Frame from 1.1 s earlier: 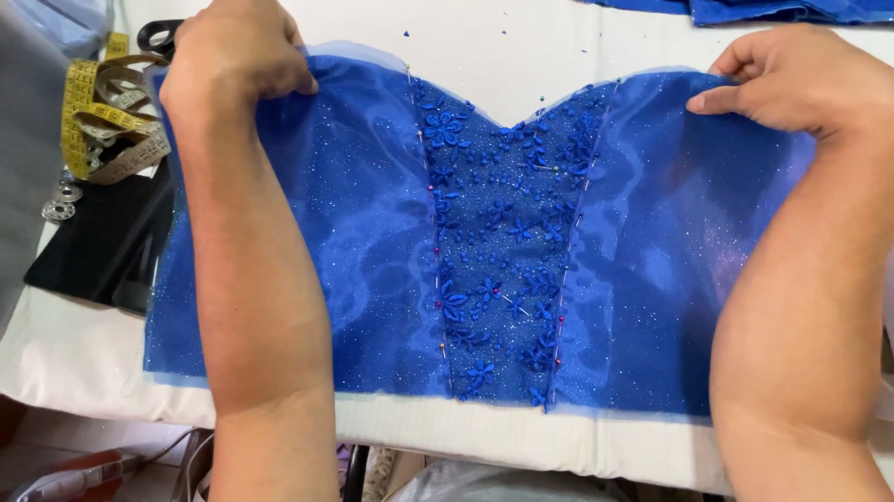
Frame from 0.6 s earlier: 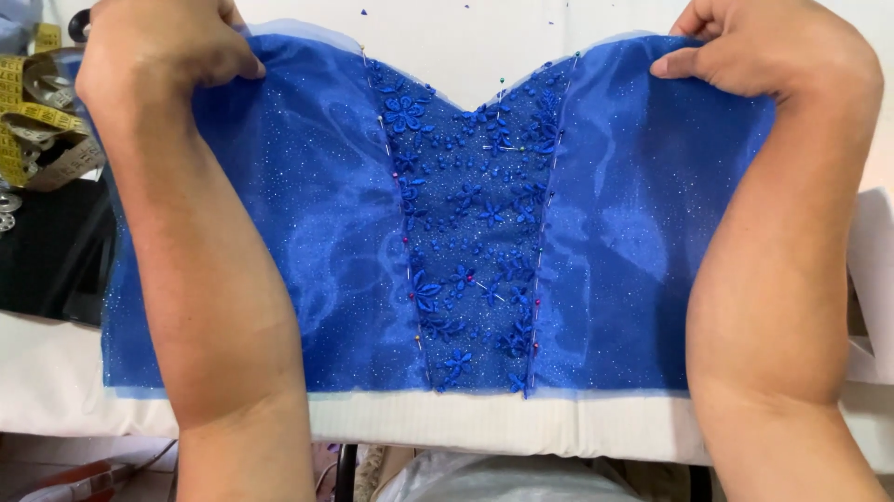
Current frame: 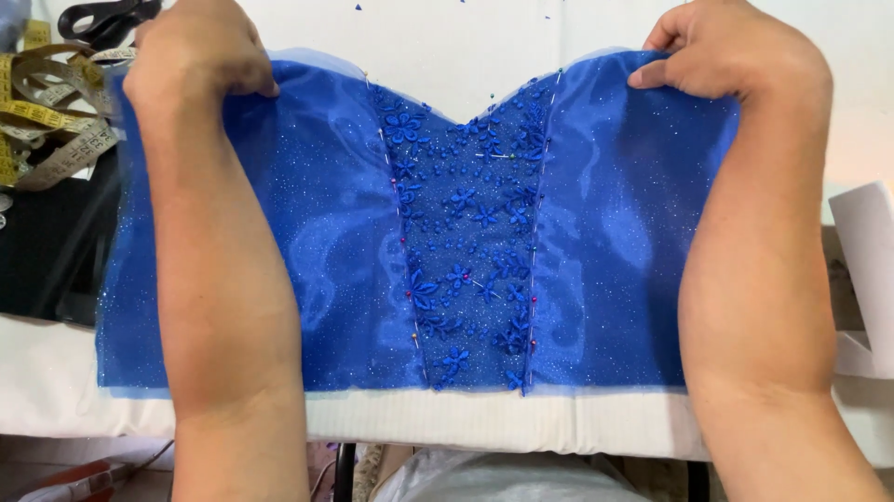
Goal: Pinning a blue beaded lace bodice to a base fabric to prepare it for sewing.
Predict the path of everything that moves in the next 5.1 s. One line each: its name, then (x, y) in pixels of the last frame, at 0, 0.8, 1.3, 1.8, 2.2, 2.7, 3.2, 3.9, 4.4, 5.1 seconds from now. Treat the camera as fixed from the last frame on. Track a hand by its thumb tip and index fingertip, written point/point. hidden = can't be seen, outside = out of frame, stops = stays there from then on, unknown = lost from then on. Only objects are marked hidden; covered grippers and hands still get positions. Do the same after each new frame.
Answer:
blue bodice with beaded lace panel: (467, 245) (472, 263) stops
left hand: (274, 94)/(258, 73) (461, 256)/(469, 230) (502, 374)/(502, 356) (502, 368)/(474, 386) (489, 372)/(456, 380) (517, 325)/(515, 334) (499, 336)/(496, 344) (480, 352)/(489, 349) (447, 410)/(446, 376) outside/(490, 401)
right hand: (633, 80)/(647, 73) (603, 125)/(584, 115) (578, 381)/(550, 361) (557, 381)/(528, 359) (550, 400)/(515, 368) (565, 380)/(541, 359) (561, 379)/(536, 355) (572, 370)/(537, 344) (577, 386)/(550, 360) (545, 491)/(508, 388)

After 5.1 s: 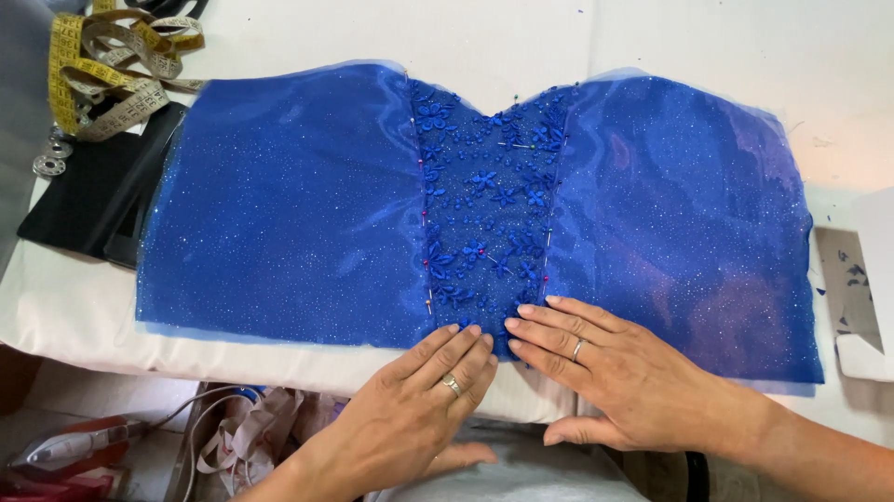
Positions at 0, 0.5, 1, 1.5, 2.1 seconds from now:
left hand: (503, 460)/(493, 357) (505, 448)/(490, 337) (503, 446)/(493, 353) (514, 465)/(501, 331) (510, 468)/(505, 341)
right hand: (538, 444)/(511, 345) (542, 446)/(514, 344) (533, 447)/(506, 345) (528, 452)/(505, 346) (535, 466)/(507, 349)

